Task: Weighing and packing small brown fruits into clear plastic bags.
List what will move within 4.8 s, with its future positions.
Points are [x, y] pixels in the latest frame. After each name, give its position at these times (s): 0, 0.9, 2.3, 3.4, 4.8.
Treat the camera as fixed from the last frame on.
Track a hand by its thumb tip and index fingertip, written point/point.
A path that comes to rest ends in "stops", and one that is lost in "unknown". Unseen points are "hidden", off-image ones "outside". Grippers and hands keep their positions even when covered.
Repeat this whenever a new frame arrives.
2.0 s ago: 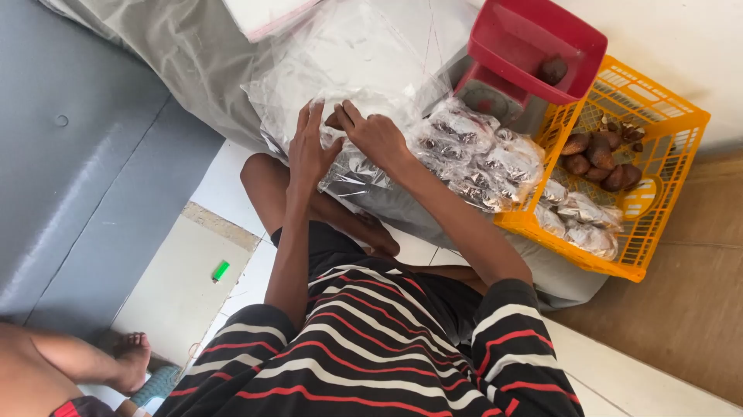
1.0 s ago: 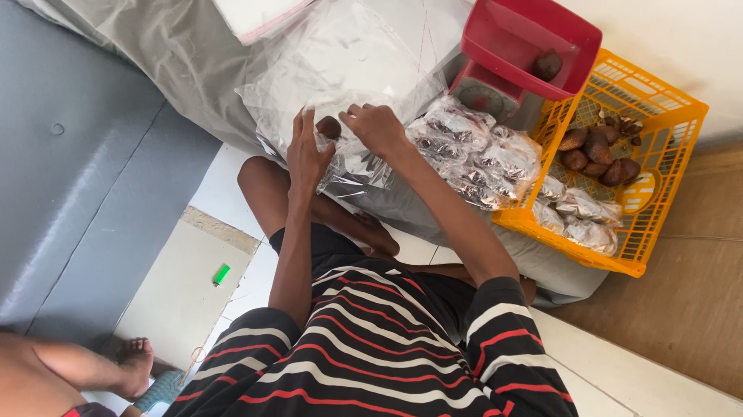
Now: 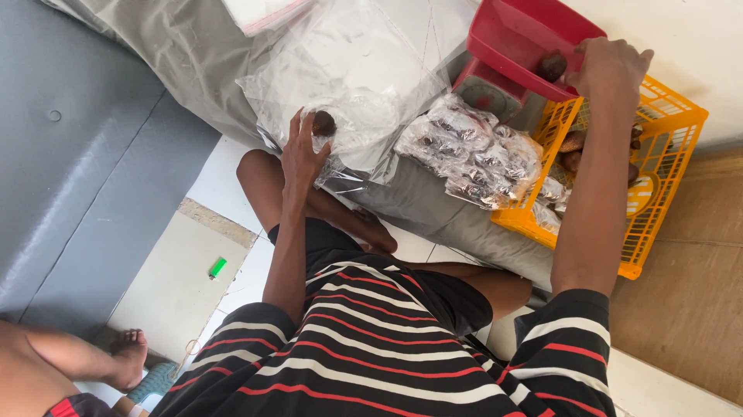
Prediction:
small brown fruit: [551, 66] [551, 66] [360, 106] [348, 108] [352, 120]
clear plastic bag: [348, 137] [347, 138] [342, 141] [334, 141] [338, 136]
left hand: [328, 147]/[312, 112] [327, 148]/[312, 113] [323, 144]/[309, 113] [315, 140]/[298, 107] [283, 97]/[291, 115]
right hand: [569, 82]/[582, 54] [568, 83]/[582, 47] [362, 125]/[360, 96] [330, 137]/[316, 113] [370, 99]/[384, 106]

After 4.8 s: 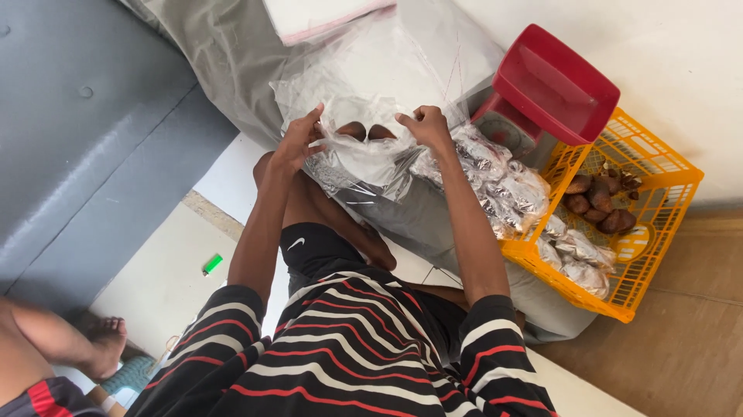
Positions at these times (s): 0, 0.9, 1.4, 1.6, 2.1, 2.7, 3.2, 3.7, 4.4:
small brown fruit: [352, 132] [352, 123] [355, 119] [360, 125] [361, 113] [371, 116] stops
small brown fruit: [381, 134] [379, 131] [386, 125] [397, 132] [396, 123] [395, 123] [394, 123] [401, 135] [400, 130]
clear plastic bag: [365, 148] [366, 137] [373, 130] [374, 135] [376, 127] [381, 128] [383, 127] [381, 126] [384, 120]
left hand: [319, 104]/[323, 123] [336, 102]/[327, 93] [326, 94]/[323, 81] [322, 90]/[321, 82] [330, 74]/[323, 75] [344, 64]/[338, 73] [349, 79]/[337, 70] [337, 88]/[330, 82] [337, 79]/[330, 75]
right hand: [400, 117]/[412, 125] [412, 117]/[422, 115] [434, 124]/[441, 117] [441, 120]/[447, 114] [440, 112]/[444, 113] [433, 99]/[438, 110] [436, 109]/[441, 106] [435, 118]/[451, 120] [452, 112]/[455, 108]

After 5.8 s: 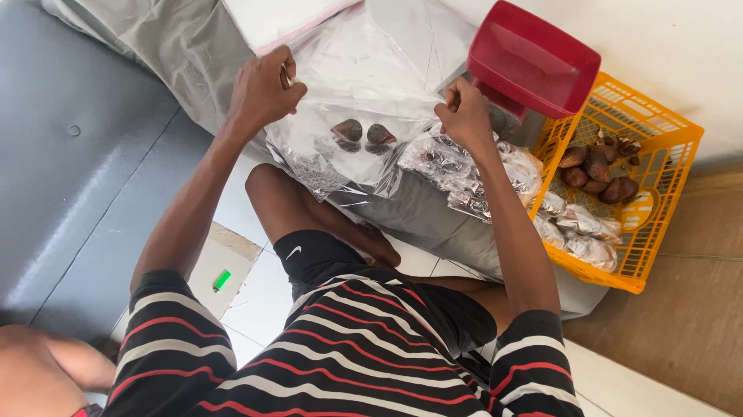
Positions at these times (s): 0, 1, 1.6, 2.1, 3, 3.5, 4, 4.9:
small brown fruit: [347, 131] [345, 148] [350, 136] [351, 115] [352, 112] [350, 111] [349, 124] hidden
small brown fruit: [380, 136] [373, 144] [384, 139] [383, 120] [381, 115] [382, 114] [383, 131] hidden
clear plastic bag: [362, 123] [366, 123] [367, 116] [367, 100] [366, 105] [368, 96] [370, 87] [369, 101]
left hand: [294, 86]/[288, 80] [328, 97]/[321, 97] [290, 77]/[284, 66] [305, 57]/[295, 55] [326, 83]/[312, 81] [295, 69]/[298, 57] [283, 23]/[287, 31] [308, 58]/[308, 61]
right hand: [440, 109]/[449, 106] [419, 107]/[425, 111] [451, 107]/[456, 93] [432, 85]/[447, 85] [410, 111]/[426, 110] [450, 91]/[459, 83] [461, 66]/[469, 58] [423, 100]/[424, 100]

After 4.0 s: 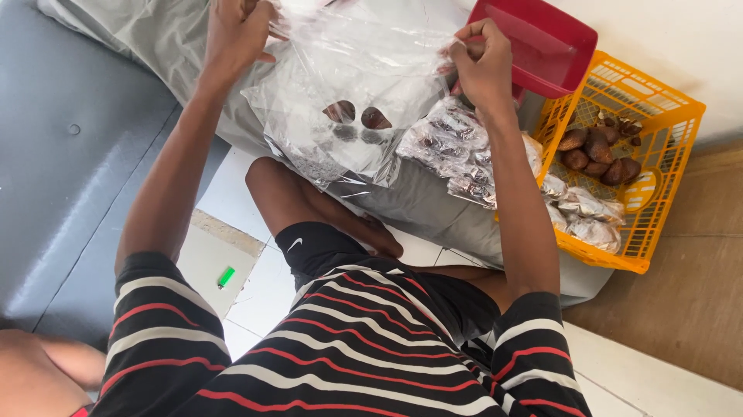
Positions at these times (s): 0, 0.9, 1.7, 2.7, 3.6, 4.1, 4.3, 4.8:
small brown fruit: [340, 112] hidden [345, 96] [347, 108] [337, 97] [338, 108] [334, 92] [332, 59]
small brown fruit: [375, 118] hidden [376, 104] [381, 113] [371, 102] [373, 113] [369, 99] [365, 63]
clear plastic bag: [360, 73] [359, 87] [359, 82] [367, 70] [364, 64] [363, 63] [360, 52] [350, 98]
left hand: [268, 8]/[273, 17] [294, 44]/[295, 48] [271, 53]/[262, 43] [271, 5]/[280, 5] outside unknown
right hand: [453, 48]/[460, 39] [415, 84]/[416, 84] [442, 76]/[454, 77] [465, 35]/[459, 25] [473, 22]/[467, 23] outside outside [442, 93]/[433, 79]

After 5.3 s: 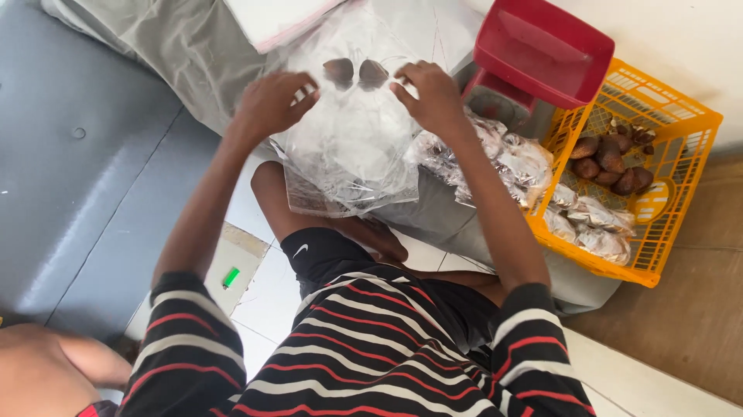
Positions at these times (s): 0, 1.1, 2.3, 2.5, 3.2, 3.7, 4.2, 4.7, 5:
small brown fruit: [338, 72] [336, 81] [342, 92] [343, 95] [342, 97] [340, 95] [343, 97] stops
small brown fruit: [373, 74] [372, 83] [374, 94] [375, 96] [369, 99] stops
clear plastic bag: [353, 139] [351, 150] [353, 157] [354, 161] stops
left hand: [315, 96]/[313, 91] [331, 106]/[331, 95] [326, 97]/[323, 85] [325, 99]/[324, 87] [324, 100]/[326, 90] [318, 92]/[326, 83] [328, 101]/[326, 97] [324, 103]/[331, 80] [326, 106]/[332, 89]
right hand: [394, 88]/[396, 81] [378, 107]/[383, 86] [391, 98]/[384, 86] [392, 95]/[385, 85] [388, 97]/[391, 94] [377, 103]/[388, 96] [383, 106]/[386, 93] stops

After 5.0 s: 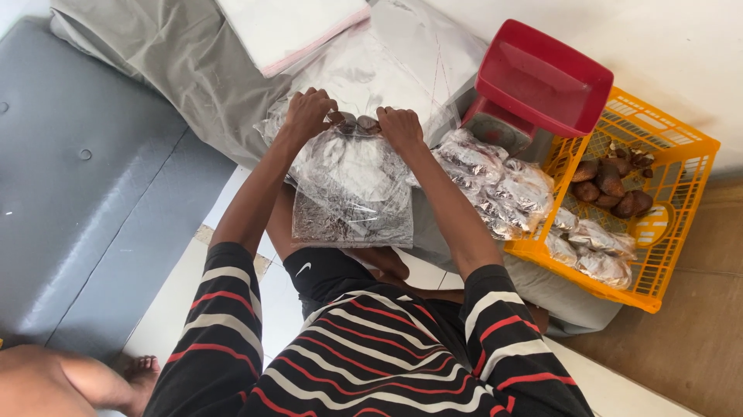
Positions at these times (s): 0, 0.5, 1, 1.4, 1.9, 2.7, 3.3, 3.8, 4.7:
small brown fruit: [344, 120] [344, 125] [343, 130] [341, 132] [340, 140] [340, 144] [339, 148] [339, 154] [346, 157]
small brown fruit: [368, 123] [367, 127] [368, 131] [365, 133] [363, 140] [364, 144] [364, 149] [364, 154] [366, 156]
left hand: [325, 126]/[332, 110] [327, 127]/[330, 112] [327, 126]/[332, 115] [321, 138]/[327, 121] [327, 141]/[332, 125] [329, 152]/[335, 134] [322, 155]/[329, 135] [285, 151]/[296, 136] [335, 161]/[340, 148]
right hand: [385, 128]/[385, 119] [384, 138]/[383, 125] [375, 138]/[373, 122] [376, 140]/[372, 122] [374, 146]/[371, 125] [373, 152]/[371, 133] [376, 156]/[370, 133] [378, 157]/[368, 134] [378, 167]/[373, 146]

